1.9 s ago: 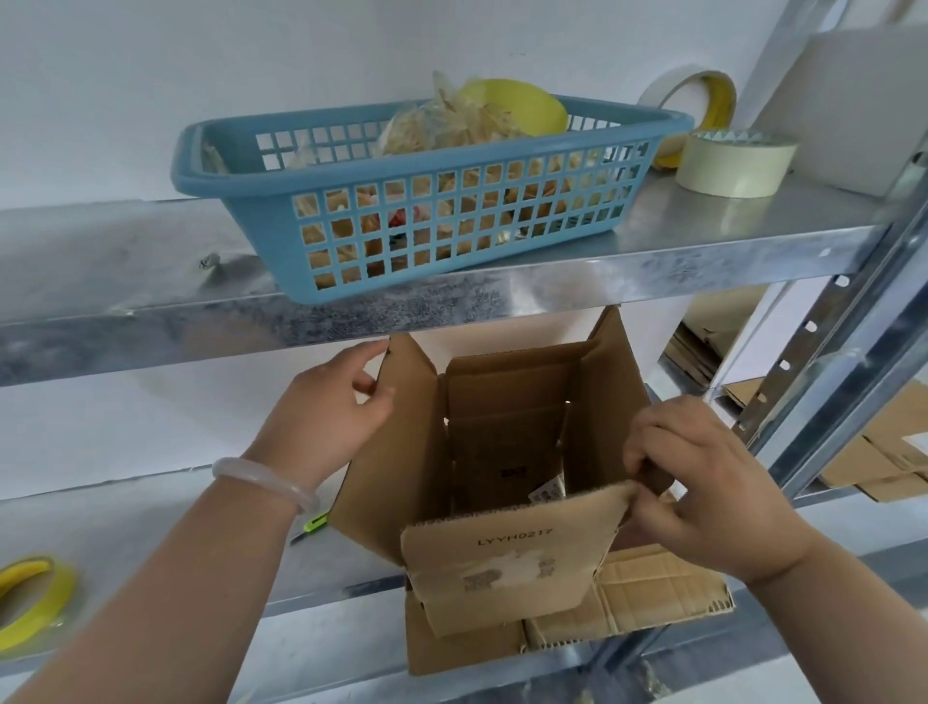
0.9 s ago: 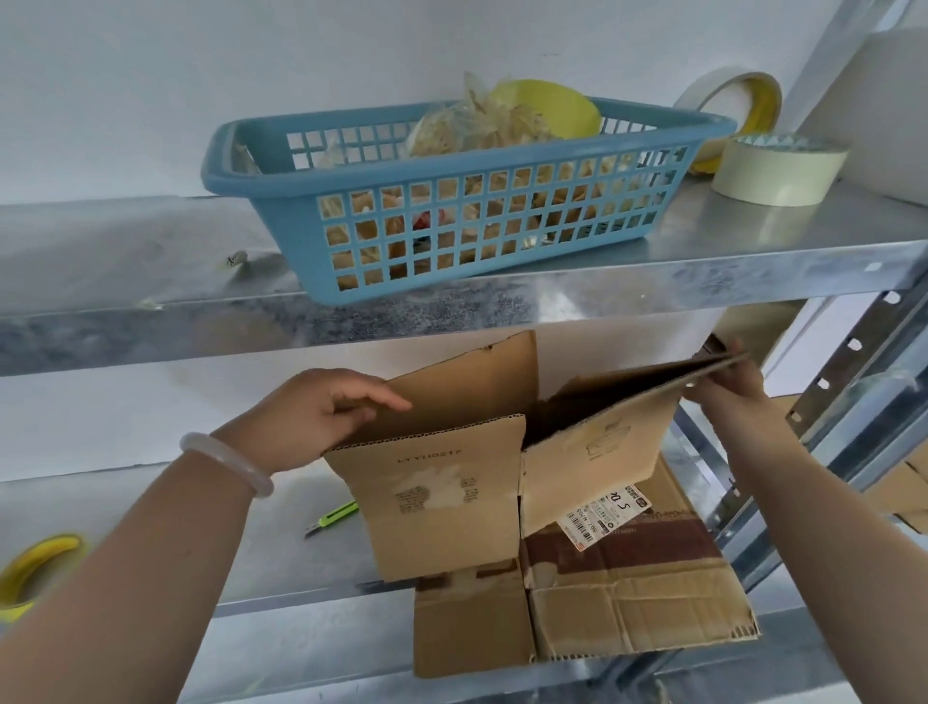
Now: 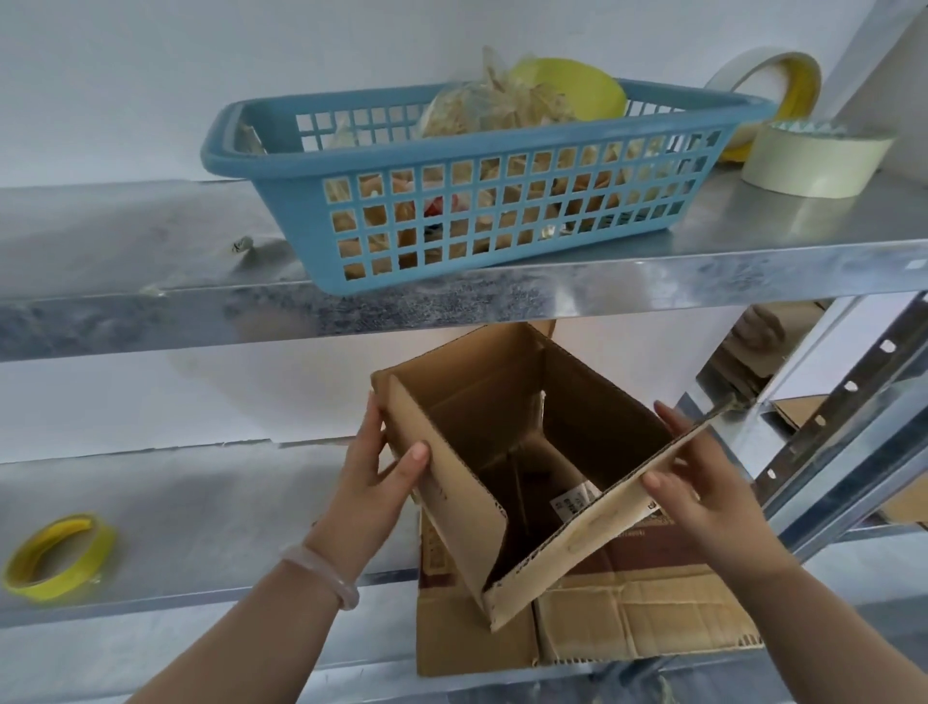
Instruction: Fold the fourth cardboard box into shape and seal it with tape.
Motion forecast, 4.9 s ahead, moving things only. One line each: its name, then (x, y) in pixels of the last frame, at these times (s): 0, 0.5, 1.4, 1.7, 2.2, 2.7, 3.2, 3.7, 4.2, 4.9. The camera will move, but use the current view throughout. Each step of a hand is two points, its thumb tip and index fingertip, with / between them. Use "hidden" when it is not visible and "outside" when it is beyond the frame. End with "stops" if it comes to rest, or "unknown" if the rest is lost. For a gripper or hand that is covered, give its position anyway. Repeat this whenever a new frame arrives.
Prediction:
small brown cardboard box: (529, 467) (511, 495) (525, 500) (506, 492) (114, 521) (142, 508) (139, 510) (122, 513) (151, 523) (124, 537)
left hand: (424, 445)/(384, 379) (448, 460)/(381, 362) (431, 485)/(429, 452) (405, 480)/(394, 443) outside (58, 478)/(53, 449) (76, 475)/(67, 449) (66, 486)/(58, 455) (95, 526)/(77, 492) (53, 539)/(49, 498)
right hand: (639, 477)/(653, 410) (615, 520)/(600, 504) (602, 459)/(589, 420) (588, 462)/(586, 401) (247, 476)/(275, 411) (236, 477)/(268, 426) (197, 483)/(234, 428) (159, 504)/(227, 439) (177, 529)/(240, 457) (141, 554)/(199, 474)

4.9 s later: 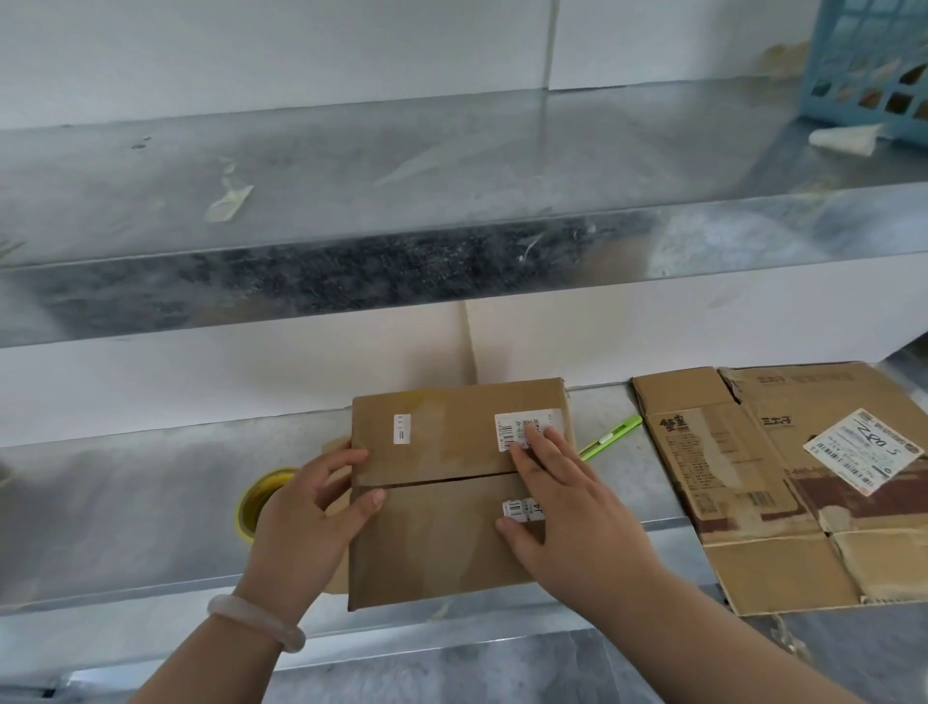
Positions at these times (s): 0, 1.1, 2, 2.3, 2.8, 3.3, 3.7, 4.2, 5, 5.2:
small brown cardboard box: (458, 489) (460, 513) (470, 508) (459, 506) (465, 507) stops
yellow tape roll: (271, 505) (271, 505) (271, 505) (271, 505) (260, 506) (452, 476) (464, 479) (482, 477) (487, 467) (481, 461)
left hand: (381, 492)/(369, 452) (403, 535)/(376, 487) (416, 494)/(397, 457) (415, 493)/(396, 455) (255, 535)/(259, 533) (465, 446)/(469, 457) (478, 448)/(474, 473) (488, 445)/(469, 479) (468, 467)/(470, 472) (477, 455)/(469, 462)
right hand: (495, 505)/(512, 425) (536, 518)/(534, 467) (527, 472)/(541, 424) (474, 510)/(483, 444) (490, 486)/(486, 447) (493, 484)/(487, 446) (483, 459)/(481, 458) (510, 451)/(503, 464) (532, 441)/(534, 455) (554, 434)/(561, 443)

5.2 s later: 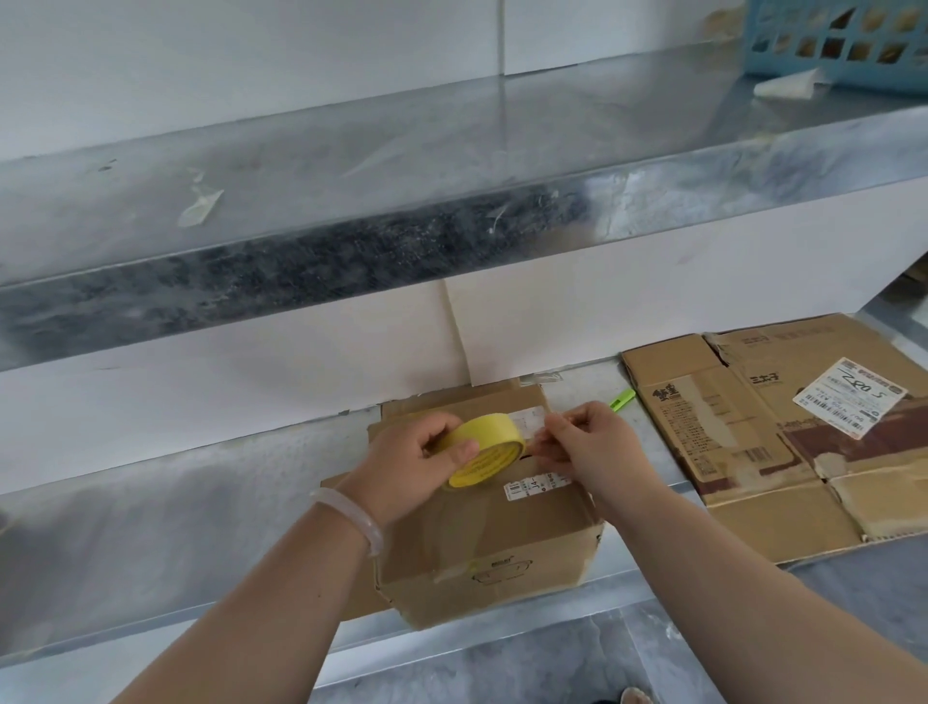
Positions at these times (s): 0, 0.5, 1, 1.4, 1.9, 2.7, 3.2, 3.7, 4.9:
small brown cardboard box: (478, 508) (478, 508) (478, 508) (478, 508) (478, 508) (473, 493) (459, 498) stops
yellow tape roll: (480, 449) (467, 446) (487, 437) (484, 440) (490, 439) (490, 432) (461, 418) (380, 434) (314, 506)
left hand: (475, 441)/(468, 449) (481, 438)/(462, 449) (507, 441)/(465, 450) (507, 443)/(466, 457) (508, 445)/(486, 449) (508, 436)/(471, 452) (486, 416)/(451, 430) (419, 452)/(380, 453) (350, 484)/(313, 507)
right hand: (549, 414)/(557, 422) (584, 423)/(585, 430) (615, 423)/(620, 432) (565, 453)/(571, 465) (552, 463)/(564, 473) (511, 480)/(526, 386) (499, 488)/(503, 403) (500, 492)/(497, 424) (501, 488)/(491, 427)

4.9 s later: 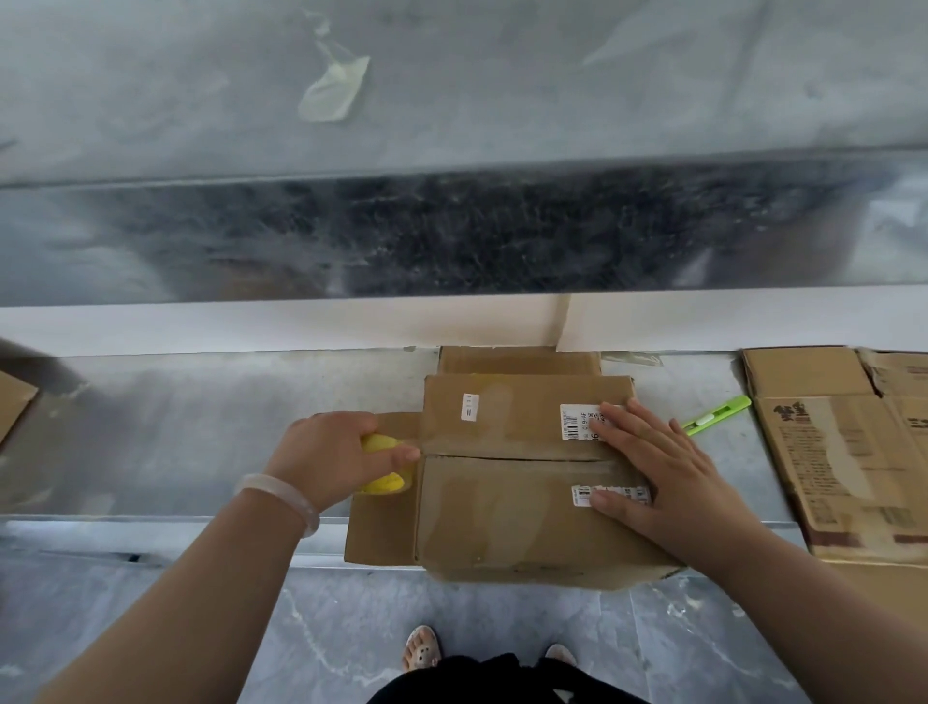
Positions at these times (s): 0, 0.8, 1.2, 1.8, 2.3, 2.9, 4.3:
small brown cardboard box: (529, 476) (538, 470) (537, 471) (537, 475) (539, 473) (548, 470) (547, 470)
yellow tape roll: (380, 463) (386, 463) (353, 470) (336, 454) (342, 466) (348, 480) hidden
left hand: (417, 443)/(373, 454) (426, 444)/(387, 455) (378, 473)/(398, 436) (382, 473)/(398, 420) (405, 448)/(407, 441) (404, 446)/(392, 438) (407, 450)/(404, 445)
right hand: (592, 495)/(587, 417) (455, 525)/(458, 442) (452, 531)/(471, 441) (456, 526)/(473, 433) (458, 522)/(474, 433) (409, 515)/(422, 442) (388, 518)/(414, 435)

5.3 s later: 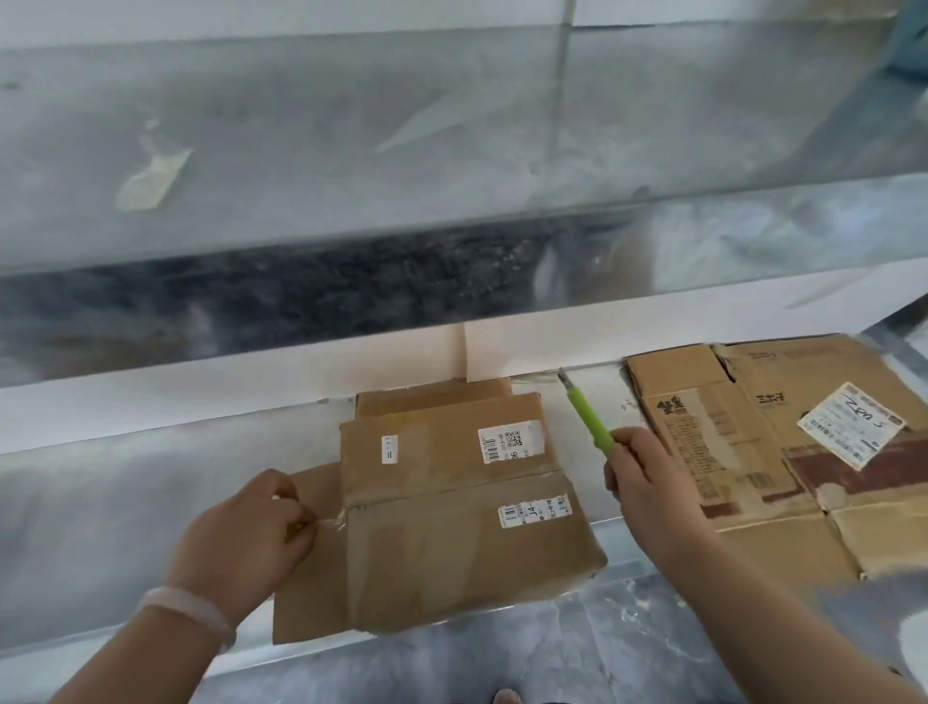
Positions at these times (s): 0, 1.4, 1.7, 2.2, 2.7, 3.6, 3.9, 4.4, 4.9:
small brown cardboard box: (457, 505) (457, 505) (457, 505) (457, 505) (463, 492) (463, 481) (463, 482) (471, 492) (472, 510)
yellow tape roll: hidden (251, 587) (239, 555) (222, 509) (225, 520) stops
green utility knife: (592, 421) (227, 551) (200, 565) (303, 512) (573, 450) (597, 463) stops
left hand: (316, 518)/(317, 523) (303, 519)/(299, 537) (259, 490)/(255, 496) (264, 555)/(273, 541) (371, 502)/(357, 454) (395, 466)/(388, 460) (388, 456)/(384, 474) (343, 472)/(378, 478) (385, 509)/(391, 487)
right hand: (612, 443)/(597, 448) (328, 593)/(318, 507) (318, 559)/(302, 500) (419, 514)/(395, 485) (595, 468)/(582, 431) (525, 442)/(528, 464) (525, 438)/(519, 465) (552, 483)/(551, 459) (558, 515)/(569, 487)

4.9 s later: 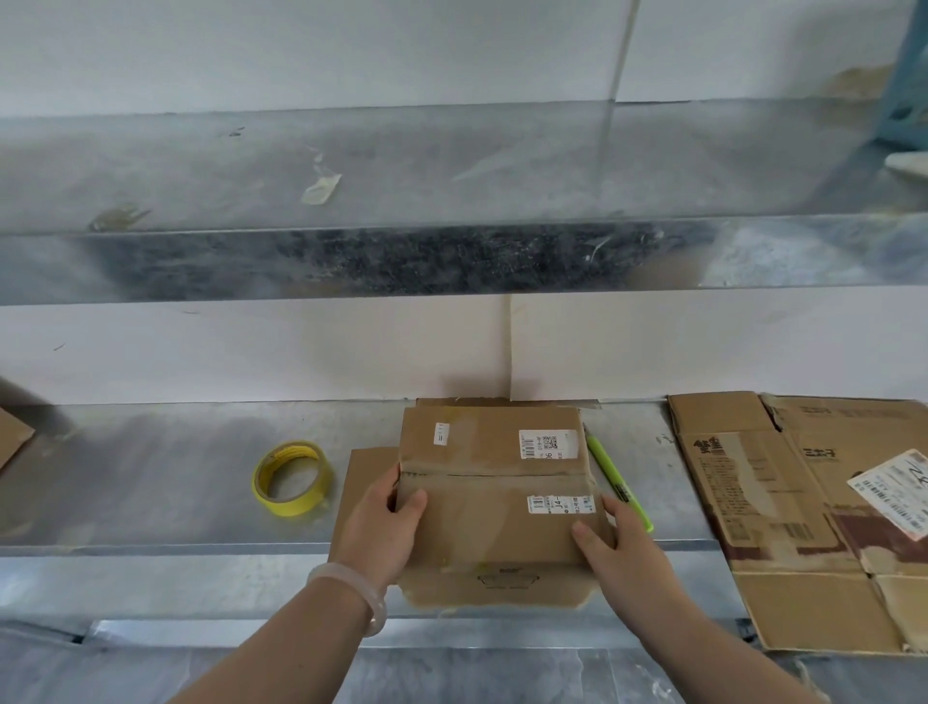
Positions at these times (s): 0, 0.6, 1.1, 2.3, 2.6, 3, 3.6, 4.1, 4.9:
small brown cardboard box: (496, 501) (484, 495) (491, 529) (460, 404) (473, 422) (476, 420) (464, 419) stops
yellow tape roll: (293, 478) (293, 478) (293, 478) (293, 478) (293, 478) (293, 478) (293, 479) (266, 422) (259, 442)
left hand: (421, 484)/(428, 467) (503, 384)/(525, 355) (505, 456)/(506, 436) (401, 436)/(387, 415) (408, 446)/(372, 375) (388, 423)/(386, 380) (283, 530)/(292, 506) (243, 457)/(273, 442) (233, 450)/(246, 442)
right hand: (574, 518)/(588, 494) (572, 515)/(575, 499) (595, 519)/(604, 480) (531, 420)/(519, 390) (528, 453)/(535, 371) (534, 439)/(545, 355) (385, 499)/(374, 436) (306, 443)/(306, 423) (359, 396)/(385, 397)

